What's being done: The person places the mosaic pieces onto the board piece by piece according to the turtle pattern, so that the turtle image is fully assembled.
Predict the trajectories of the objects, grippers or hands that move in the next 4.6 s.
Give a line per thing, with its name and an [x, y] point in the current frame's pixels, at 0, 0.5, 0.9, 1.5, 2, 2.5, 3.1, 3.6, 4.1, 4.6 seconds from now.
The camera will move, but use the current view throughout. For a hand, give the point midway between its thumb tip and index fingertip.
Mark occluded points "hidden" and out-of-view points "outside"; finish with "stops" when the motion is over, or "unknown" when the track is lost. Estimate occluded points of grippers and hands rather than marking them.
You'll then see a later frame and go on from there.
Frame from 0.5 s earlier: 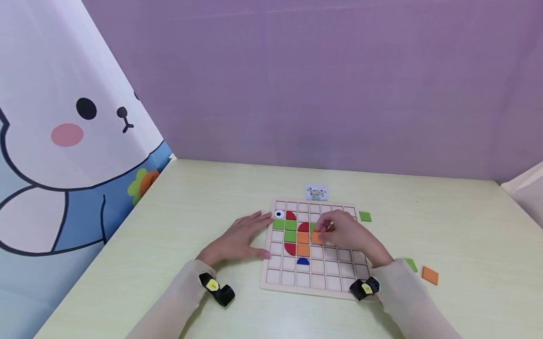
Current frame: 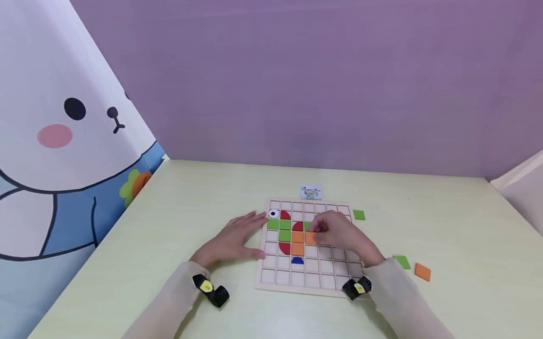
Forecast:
right hand: [309, 236] [309, 236] [309, 236] [318, 235] [339, 239] [361, 248] [378, 265] [386, 279] [386, 282] [383, 277]

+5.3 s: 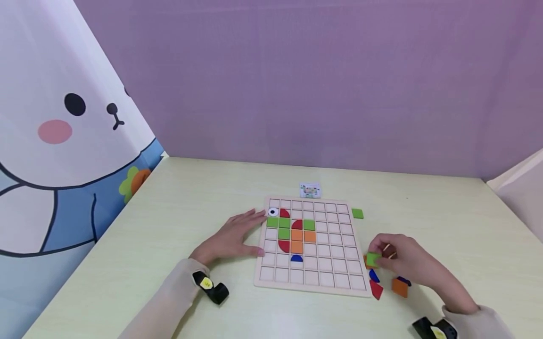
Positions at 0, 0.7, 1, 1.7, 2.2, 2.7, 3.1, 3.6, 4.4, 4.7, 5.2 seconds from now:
green square tile: [372, 260] [340, 252] [328, 249] [313, 247] stops
right hand: [370, 262] [339, 249] [326, 247] [311, 245] [308, 246] [308, 247] [308, 246] [308, 246] [318, 249] [328, 249] [344, 251]

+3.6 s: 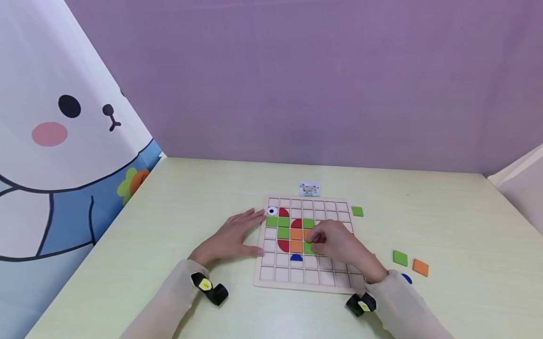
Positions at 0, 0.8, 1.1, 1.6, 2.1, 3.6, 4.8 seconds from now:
right hand: [308, 246] [318, 248] [328, 248] [344, 250] [362, 255] [369, 267] [370, 265]

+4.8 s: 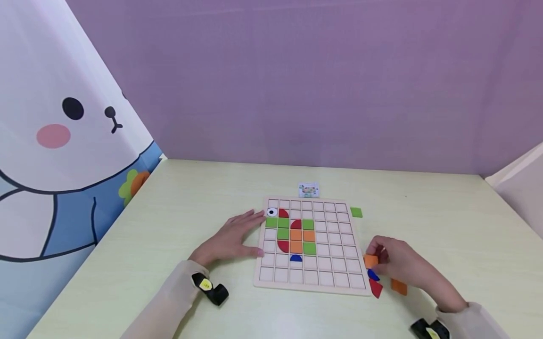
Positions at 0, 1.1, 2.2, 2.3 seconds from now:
orange square tile: [371, 261] [352, 242] [325, 225] hidden
right hand: [369, 265] [351, 242] [324, 222] unknown

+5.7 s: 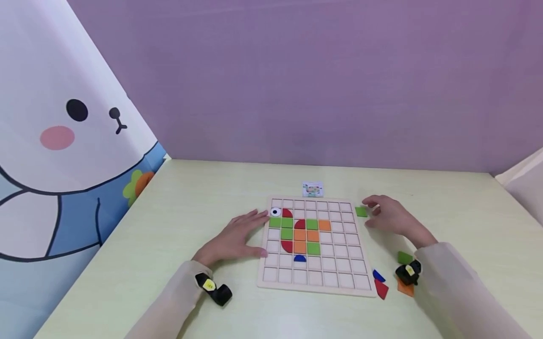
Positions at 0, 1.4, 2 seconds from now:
green square tile: [361, 212] [366, 222] hidden
right hand: [362, 214] [361, 226] unknown

